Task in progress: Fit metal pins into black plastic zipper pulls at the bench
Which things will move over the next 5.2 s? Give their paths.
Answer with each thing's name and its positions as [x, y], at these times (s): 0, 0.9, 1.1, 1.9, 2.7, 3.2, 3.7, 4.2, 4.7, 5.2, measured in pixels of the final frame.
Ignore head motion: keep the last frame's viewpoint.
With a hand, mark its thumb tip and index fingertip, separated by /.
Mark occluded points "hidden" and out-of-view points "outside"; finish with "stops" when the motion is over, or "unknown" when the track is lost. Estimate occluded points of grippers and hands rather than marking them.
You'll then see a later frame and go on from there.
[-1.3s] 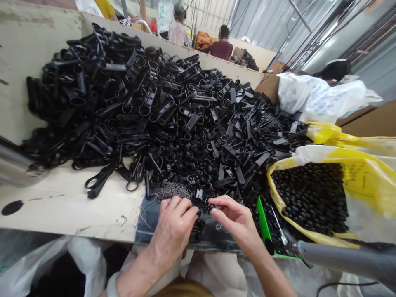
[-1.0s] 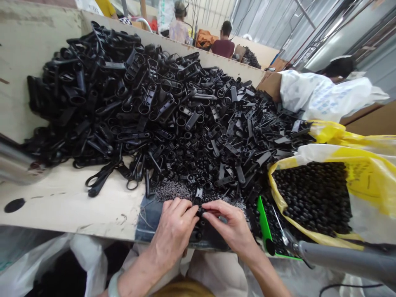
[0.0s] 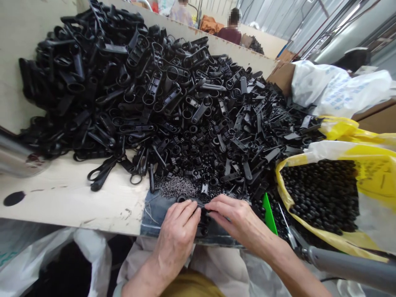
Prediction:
grey electric screwdriver: [353, 269] [353, 269] [353, 269] [353, 269] [353, 269] [353, 269] [353, 269] [353, 269] [353, 269] outside
black plastic pull with ring: [200, 230] [200, 230] [200, 230] [200, 230] [200, 230] [209, 235] [197, 231] [199, 231] [201, 230] [205, 232]
small black plastic insert: hidden hidden hidden hidden [225, 196] [220, 240] [206, 233] hidden hidden hidden
left hand: [194, 217]/[203, 210] [193, 216]/[203, 210] [194, 216]/[203, 210] [192, 215]/[203, 210] [191, 217]/[202, 212] [213, 242]/[219, 242] [196, 234]/[203, 233] [197, 236]/[205, 233] [197, 232]/[205, 233] [198, 230]/[205, 228]
right hand: [211, 210]/[204, 211] [207, 210]/[206, 213] [207, 211]/[208, 217] [206, 156]/[207, 159] [227, 192]/[218, 194] [223, 248]/[219, 237] [213, 236]/[204, 232] [211, 231]/[211, 244] [267, 275]/[262, 275] [302, 240]/[308, 224]

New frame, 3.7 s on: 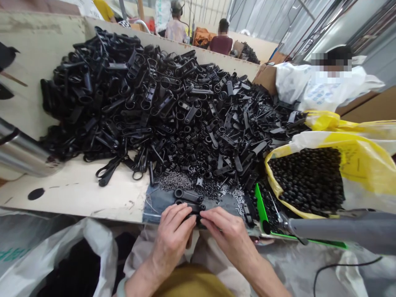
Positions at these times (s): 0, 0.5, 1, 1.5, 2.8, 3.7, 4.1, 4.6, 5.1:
grey electric screwdriver: [343, 231] [343, 231] [343, 231] [331, 220] [274, 189] [259, 180] [258, 181] [250, 179] [236, 175]
black plastic pull with ring: [189, 196] [189, 196] [189, 196] [189, 196] [198, 199] hidden hidden hidden hidden
black plastic pull with ring: [192, 207] [192, 209] [196, 208] [200, 207] stops
black plastic pull with ring: [194, 219] [196, 219] [199, 219] stops
left hand: [191, 219]/[197, 218] [192, 221]/[199, 219] [192, 217]/[200, 218] [193, 215]/[199, 213] [196, 202]/[202, 191] [201, 200]/[205, 195] [201, 199]/[205, 198] [201, 199]/[203, 200] [200, 196]/[200, 204]
right hand: [206, 219]/[198, 216] [205, 217]/[205, 228] [253, 249]/[249, 250] [277, 212]/[283, 201] [236, 183]/[245, 187] [227, 175]/[234, 178] [226, 176]/[233, 180] [212, 177]/[220, 182] [203, 179]/[214, 183]

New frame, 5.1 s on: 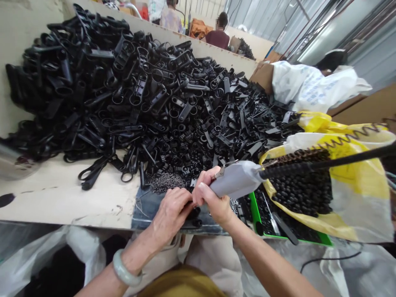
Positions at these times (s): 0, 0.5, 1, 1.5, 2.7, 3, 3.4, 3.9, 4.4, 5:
grey electric screwdriver: [233, 181] [261, 202] [270, 201] [290, 211] [238, 192] [249, 197] [264, 202] [278, 210] [286, 229] [304, 239]
black plastic pull with ring: hidden [192, 200] [193, 201] hidden hidden hidden [182, 198] stops
left hand: [194, 199]/[194, 206] [196, 202]/[198, 198] [191, 202]/[198, 194] [196, 213]/[201, 207] [199, 210]/[197, 218] [199, 212]/[197, 217] [199, 213]/[199, 212] [191, 217]/[201, 212] [202, 225]/[202, 219] [203, 223]/[207, 225]
right hand: [198, 184]/[209, 187] [224, 196]/[232, 200] [229, 192]/[237, 197] [236, 195]/[244, 201] [200, 194]/[210, 199] unknown

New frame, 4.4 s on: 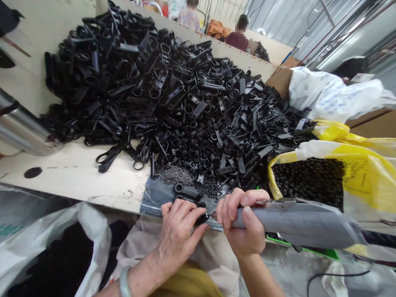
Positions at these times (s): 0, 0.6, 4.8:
grey electric screwdriver: [294, 223] [313, 230] outside
right hand: [246, 203]/[249, 207] [255, 210]/[259, 212] [226, 202]/[224, 208]

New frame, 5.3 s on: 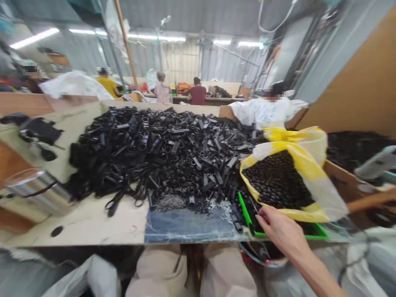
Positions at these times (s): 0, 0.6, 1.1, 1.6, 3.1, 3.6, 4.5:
thin metal pin tool: hidden [212, 196] [178, 217] [178, 217] [141, 189] [146, 202] [144, 206]
right hand: [258, 214]/[259, 219] [222, 213]/[220, 216] [201, 219]/[189, 209] [198, 226]/[183, 217] [165, 195]/[167, 202] [166, 206]/[168, 213] [163, 215]/[159, 220]

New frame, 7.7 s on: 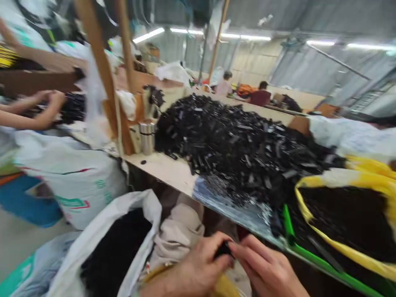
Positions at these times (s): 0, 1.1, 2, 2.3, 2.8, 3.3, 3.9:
black plastic pull with ring: [223, 250] [229, 229] [221, 216] [225, 219] [221, 218] [217, 217] [216, 222]
left hand: [237, 267]/[242, 254] [220, 232]/[231, 225] [233, 217]/[231, 218] [233, 218]/[230, 223] [222, 218]/[222, 228] [226, 222]/[222, 221] [223, 227]/[222, 226]

